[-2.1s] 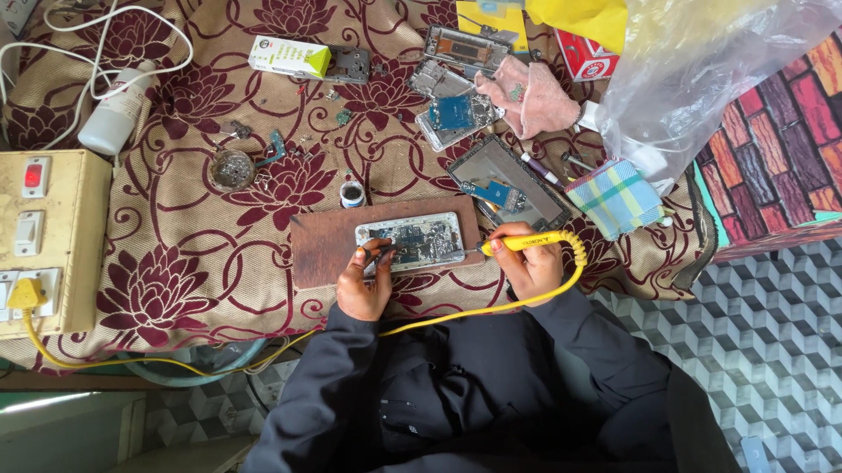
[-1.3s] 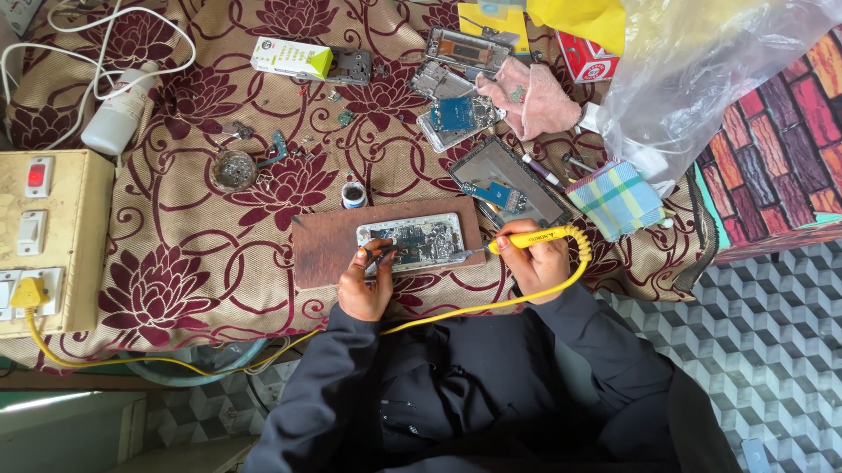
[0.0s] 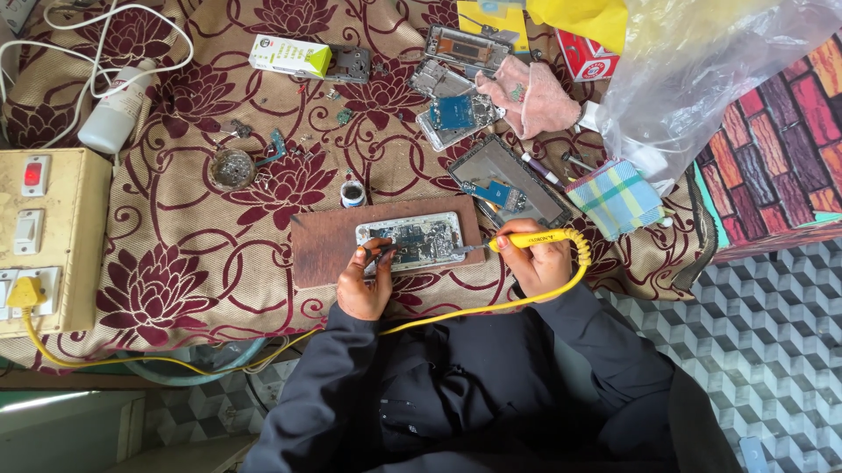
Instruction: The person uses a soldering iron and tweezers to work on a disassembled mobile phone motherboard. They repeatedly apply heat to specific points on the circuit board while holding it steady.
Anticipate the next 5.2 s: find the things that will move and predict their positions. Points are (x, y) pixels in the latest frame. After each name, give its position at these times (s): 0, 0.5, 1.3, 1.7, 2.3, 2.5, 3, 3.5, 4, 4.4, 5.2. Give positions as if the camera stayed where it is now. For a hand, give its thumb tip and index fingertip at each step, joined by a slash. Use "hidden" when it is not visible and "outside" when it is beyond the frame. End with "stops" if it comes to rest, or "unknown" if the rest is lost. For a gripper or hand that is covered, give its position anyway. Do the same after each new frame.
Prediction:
yellow soldering iron: (522, 240) (521, 242) (520, 244) (519, 245) (516, 243) (520, 243) (517, 245) (517, 244) (512, 251) (517, 255) (512, 268)
dark metal tweezers: (376, 260) (376, 261) (375, 261) (375, 261) (374, 261) (375, 261) (376, 260) (375, 260) (379, 262) (395, 261) (378, 262)
left hand: (384, 254)/(380, 246) (384, 253)/(380, 245) (384, 254)/(380, 245) (383, 253)/(378, 245) (383, 253)/(379, 246) (383, 253)/(377, 246) (383, 254)/(379, 244) (383, 254)/(379, 245) (386, 254)/(382, 245) (402, 261)/(384, 260) (385, 254)/(381, 247)
right hand: (500, 237)/(504, 232) (499, 240)/(501, 233) (497, 242)/(500, 235) (496, 243)/(500, 237) (495, 240)/(499, 233) (497, 239)/(501, 234) (495, 244)/(498, 238) (496, 242)/(500, 236) (490, 249)/(497, 242) (494, 251)/(504, 243) (486, 261)/(501, 252)

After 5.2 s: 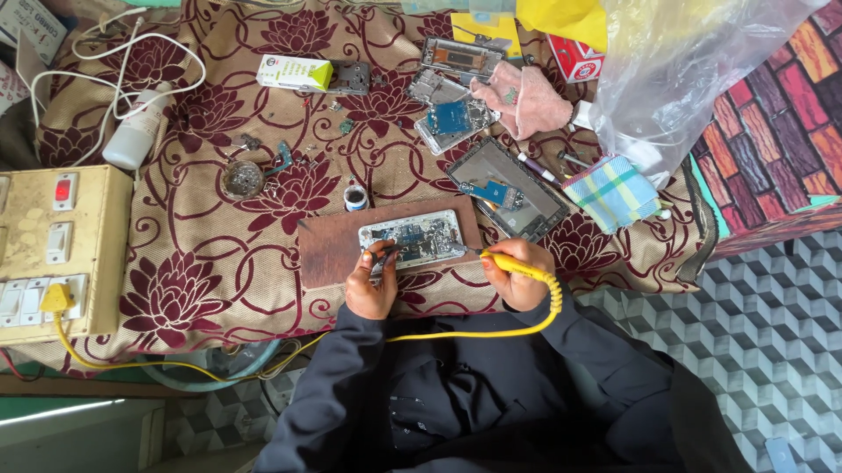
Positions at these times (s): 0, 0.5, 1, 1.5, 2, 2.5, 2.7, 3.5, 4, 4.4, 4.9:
right hand: (482, 257)/(497, 248) (493, 244)/(501, 235) (495, 244)/(501, 236) (495, 249)/(501, 241) (495, 249)/(501, 242) (496, 248)/(502, 240) (496, 250)/(502, 243) (497, 251)/(503, 243) (494, 251)/(501, 244) stops

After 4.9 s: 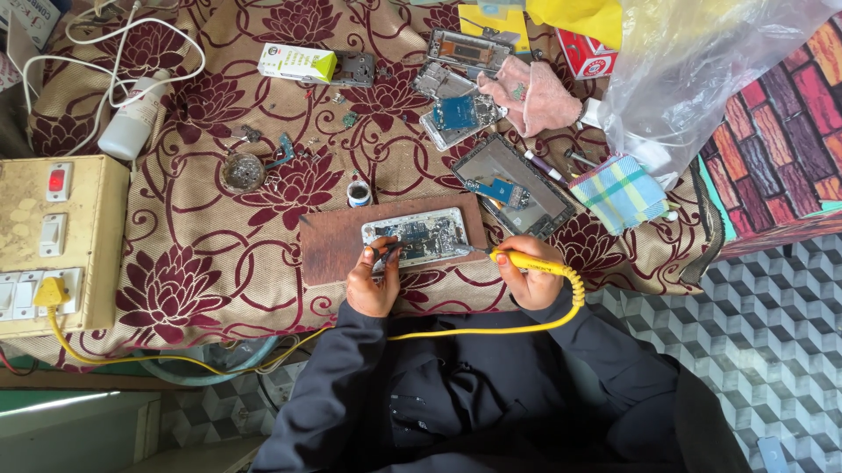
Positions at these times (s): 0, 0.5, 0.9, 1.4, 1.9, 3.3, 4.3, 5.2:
left hand: (391, 251)/(387, 243) (391, 252)/(387, 243) (390, 253)/(386, 244) (390, 252)/(385, 245) (389, 255)/(381, 249) (390, 257)/(364, 246) (391, 254)/(387, 245) (390, 254)/(386, 247)

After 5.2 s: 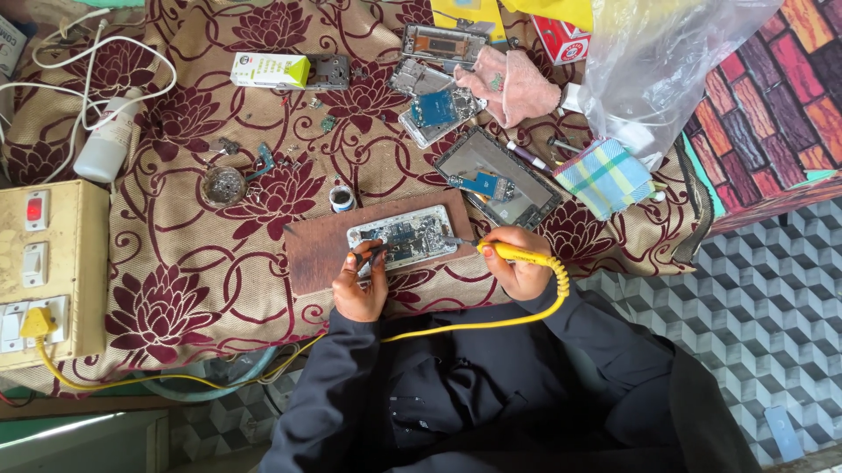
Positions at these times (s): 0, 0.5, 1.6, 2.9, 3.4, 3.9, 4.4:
yellow soldering iron: (507, 251) (505, 250) (502, 253) (498, 237) (490, 223) (495, 240) (503, 222)
left hand: (377, 257)/(373, 250) (378, 257)/(372, 250) (377, 256)/(372, 248) (376, 255)/(352, 238) (376, 257)/(348, 252) (372, 254)/(367, 245) (373, 253)/(348, 254)
right hand: (484, 247)/(490, 237) (482, 246)/(488, 239) (479, 248)/(485, 240) (475, 236)/(480, 229) (469, 225)/(477, 220) (473, 240)/(479, 233) (483, 221)/(489, 215)

